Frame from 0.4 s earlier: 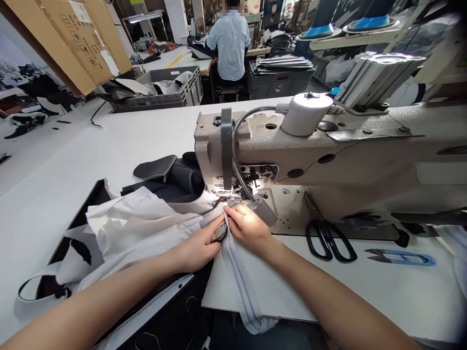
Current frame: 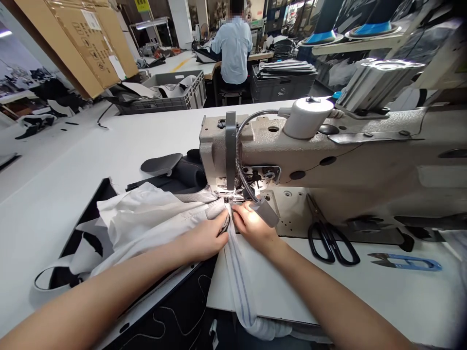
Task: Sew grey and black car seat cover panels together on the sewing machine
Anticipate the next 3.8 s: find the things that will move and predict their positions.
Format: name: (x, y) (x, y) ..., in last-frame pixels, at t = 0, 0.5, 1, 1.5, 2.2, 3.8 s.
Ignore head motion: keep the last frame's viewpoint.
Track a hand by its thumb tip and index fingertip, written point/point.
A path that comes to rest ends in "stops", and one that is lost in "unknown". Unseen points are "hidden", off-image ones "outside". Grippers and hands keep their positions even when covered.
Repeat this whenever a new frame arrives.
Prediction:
grey and black seat cover with white cloth flap: (150, 233) (147, 235) (151, 231) (153, 232) (154, 225) (153, 215)
left hand: (225, 235)/(228, 211) (217, 241)/(225, 221) (223, 227)/(231, 224) (223, 235)/(230, 230) (223, 221)/(226, 226) (215, 232)/(232, 226)

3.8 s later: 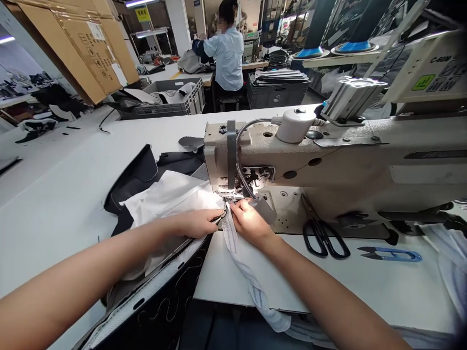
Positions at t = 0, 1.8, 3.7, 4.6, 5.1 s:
grey and black seat cover with white cloth flap: (159, 214) (166, 218) (170, 214) (175, 212) (175, 209)
white strip with blue stripes: hidden (245, 273) hidden (251, 264) (253, 263)
left hand: (217, 229)/(233, 224) (220, 218)/(222, 214) (217, 215)/(220, 214) (217, 213)/(220, 212) (218, 211)/(222, 210)

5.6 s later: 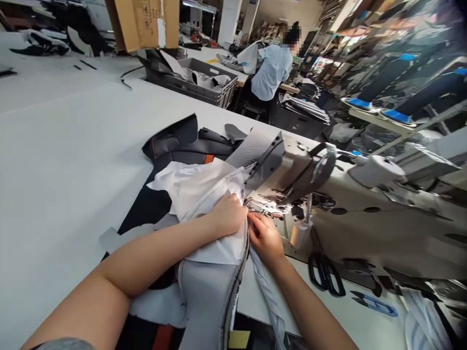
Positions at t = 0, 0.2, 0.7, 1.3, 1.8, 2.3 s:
grey and black seat cover with white cloth flap: (193, 209) (192, 209) (151, 242) (148, 236) (148, 232) (148, 227)
white strip with blue stripes: (269, 292) (268, 299) (232, 298) (227, 293) (229, 291) (232, 288)
left hand: (240, 216)/(238, 216) (240, 217)/(238, 216) (197, 257)/(208, 247) (197, 261)/(209, 248) (198, 259)/(208, 249) (208, 231)/(217, 220)
right hand: (249, 226)/(243, 215) (248, 226)/(244, 215) (229, 229)/(227, 233) (225, 213)/(232, 225) (228, 212)/(226, 221) (223, 215)/(225, 221)

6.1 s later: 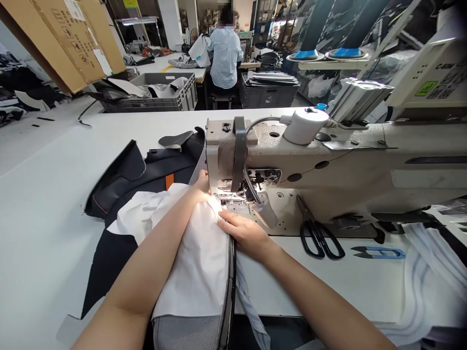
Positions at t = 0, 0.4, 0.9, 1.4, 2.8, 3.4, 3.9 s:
grey and black seat cover with white cloth flap: (182, 243) (186, 244) (184, 249) (185, 255) (117, 279) (99, 272) (97, 273)
white strip with blue stripes: (247, 303) (250, 304) (251, 310) (257, 326) (231, 307) (207, 273) (179, 273)
black scissors: (317, 233) (317, 233) (317, 233) (317, 233) (311, 233) (256, 254) (217, 240)
right hand: (228, 229)/(219, 225) (229, 227)/(219, 223) (229, 230)/(218, 225) (226, 230)/(217, 223) (311, 253)/(306, 240) (257, 262)/(241, 242) (206, 241)/(200, 228)

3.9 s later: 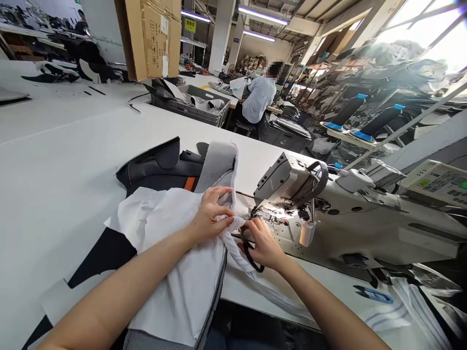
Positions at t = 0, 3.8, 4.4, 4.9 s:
black scissors: (247, 245) hidden (325, 263) (325, 263)
black seat cover with orange stripe and barcode label: hidden outside (64, 302) (104, 263)
left hand: (233, 217)/(235, 220) (53, 236)/(46, 223) (178, 211)/(167, 193) (204, 243)/(200, 221)
right hand: (244, 241)/(242, 229) (225, 265)/(216, 264) outside (180, 234)/(170, 227)

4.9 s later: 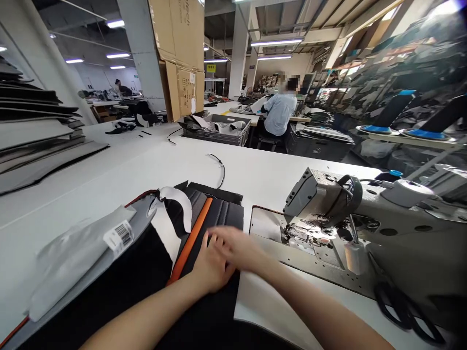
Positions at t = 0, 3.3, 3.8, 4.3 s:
black seat cover with orange stripe and barcode label: (157, 267) (173, 233) stops
grey mesh panel with black edge: hidden (197, 246) (202, 261) (209, 280)
left hand: (235, 260)/(230, 238) (162, 240)/(170, 246) unknown

